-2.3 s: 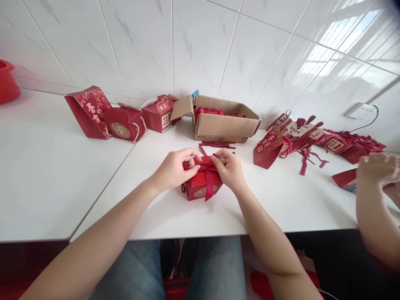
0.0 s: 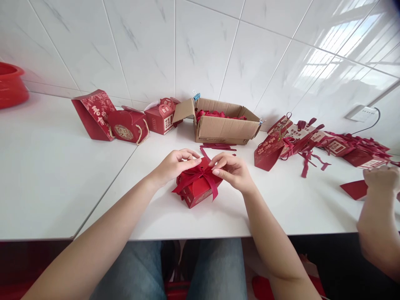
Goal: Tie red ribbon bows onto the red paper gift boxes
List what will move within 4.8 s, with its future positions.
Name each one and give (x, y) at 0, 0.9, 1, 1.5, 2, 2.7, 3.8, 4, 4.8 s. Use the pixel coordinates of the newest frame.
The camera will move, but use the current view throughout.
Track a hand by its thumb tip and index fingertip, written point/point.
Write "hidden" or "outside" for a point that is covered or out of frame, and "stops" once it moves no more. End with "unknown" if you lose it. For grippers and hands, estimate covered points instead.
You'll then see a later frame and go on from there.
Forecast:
red gift box with ribbon bow: (198, 185) (199, 186) (199, 187) (200, 187) (201, 188) (200, 187) (200, 186) (202, 187) (297, 175)
left hand: (204, 159)/(198, 170) (203, 165)/(204, 163) (207, 170)/(205, 170) (206, 175)/(203, 177) (204, 178)/(200, 180) (207, 171)/(204, 174) (185, 143)/(200, 160) (184, 143)/(199, 159) (190, 162)/(190, 160)
right hand: (213, 171)/(215, 174) (214, 163)/(211, 160) (215, 163)/(211, 160) (216, 164)/(215, 160) (216, 167)/(218, 166) (218, 162)/(214, 164) (223, 192)/(207, 154) (221, 195)/(207, 161) (287, 182)/(321, 179)

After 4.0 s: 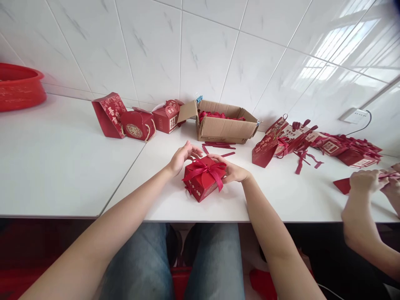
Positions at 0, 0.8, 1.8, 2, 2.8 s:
red gift box with ribbon bow: (204, 178) (289, 170) (289, 171) (289, 170) (285, 170)
left hand: (189, 139)/(201, 154) (193, 157)/(193, 156) (181, 169)/(185, 160) (181, 169)/(184, 160) (186, 164)/(184, 159)
right hand: (221, 185)/(208, 156) (280, 176)/(310, 174) (277, 177)/(309, 174) (277, 177)/(308, 173) (277, 177)/(304, 173)

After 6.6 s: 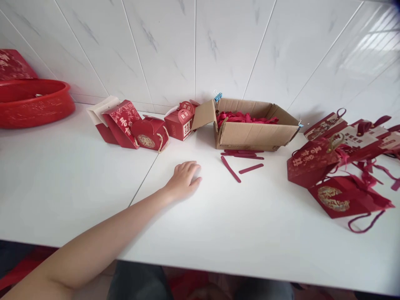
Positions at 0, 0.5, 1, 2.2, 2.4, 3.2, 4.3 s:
rounded red gift box with gold rope handle: (150, 135) (148, 135) (167, 151) (211, 175) (212, 177) (159, 137) (159, 137)
tall red floral gift box: (124, 123) (124, 123) (124, 123) (128, 122) (130, 125) (202, 186) (216, 179)
red gift box with pale pink top: (106, 119) (106, 119) (106, 119) (110, 109) (112, 118) hidden (197, 149)
left hand: (199, 179)/(202, 170) (160, 141)/(128, 128) (167, 157)/(154, 143) (124, 121)/(114, 122) (119, 125)/(112, 129) (182, 170)/(177, 173) (184, 166)/(186, 150)

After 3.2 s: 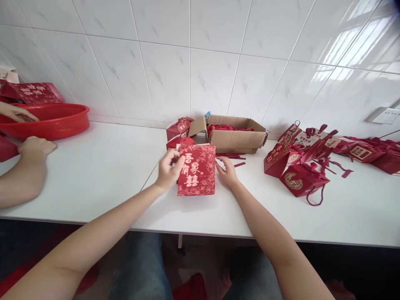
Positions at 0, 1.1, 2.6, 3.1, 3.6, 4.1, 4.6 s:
tall red floral gift box: (196, 170) (207, 170) (191, 163) (190, 163) stops
red gift box with pale pink top: hidden (192, 150) (179, 143) stops
left hand: (182, 158)/(179, 161) (183, 158)/(184, 148) (182, 155)/(181, 143) (182, 155)/(181, 142) (207, 186)/(210, 180) (212, 149)/(216, 155) (214, 153)/(214, 156)
right hand: (217, 164)/(215, 159) (224, 159)/(215, 166) (220, 151)/(220, 147) (207, 154)/(207, 155) (208, 156)/(207, 156) (216, 159)/(218, 139) (216, 150)/(214, 148)

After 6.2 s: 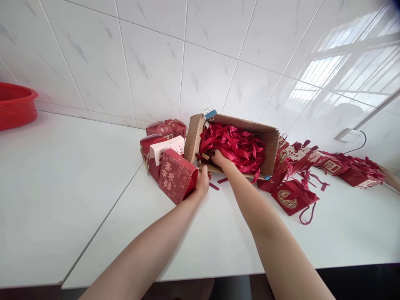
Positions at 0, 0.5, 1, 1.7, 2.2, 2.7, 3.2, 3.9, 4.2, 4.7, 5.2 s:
red satin ribbon: hidden (232, 169) (230, 193) (223, 192) (223, 192) (223, 192) (223, 192) (223, 192) (223, 192) (223, 192) (229, 182)
red satin ribbon: hidden hidden hidden hidden hidden hidden (219, 156) (243, 137) (252, 175) (246, 163) (251, 163)
left hand: (206, 165)/(207, 170) (206, 163)/(208, 169) (206, 162)/(208, 169) (205, 163)/(208, 170) (205, 163)/(208, 170) (205, 164)/(208, 169) (205, 163)/(208, 170) (206, 161)/(207, 169) (206, 159)/(208, 168) (211, 167)/(212, 175) (226, 188)/(231, 185)
right hand: (210, 153)/(209, 153) (229, 156)/(233, 160) (235, 193)/(234, 197) (222, 160)/(219, 157) (222, 159)/(219, 153) (217, 162)/(218, 156) (220, 154)/(219, 156) (262, 144)/(261, 146) (268, 160)/(267, 163) (241, 170)/(238, 173) (233, 176)/(232, 182)

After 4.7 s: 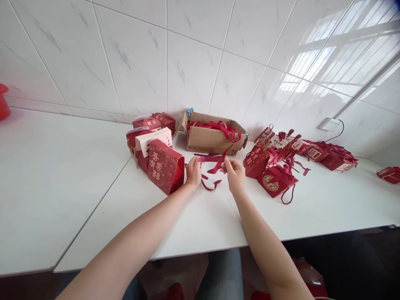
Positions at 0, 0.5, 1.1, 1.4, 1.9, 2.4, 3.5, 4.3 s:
tall red floral gift box: (165, 167) (165, 167) (165, 167) (165, 167) (165, 167) (165, 167) (168, 161) (196, 181)
red satin ribbon: (211, 183) (216, 171) (202, 178) (203, 181) (203, 185) (211, 194) (209, 186) (215, 179)
left hand: (198, 157)/(199, 165) (212, 176)/(216, 173) (201, 183)/(202, 184) (202, 183)/(203, 185) (204, 179)/(203, 183) (208, 186)/(204, 190) (193, 165)/(169, 149) (189, 175)/(197, 172)
right hand: (225, 158)/(224, 162) (218, 164)/(218, 170) (204, 177)/(208, 184) (204, 179)/(207, 187) (205, 184)/(202, 177) (208, 190)/(207, 186) (211, 181)/(211, 178) (218, 175)/(219, 173)

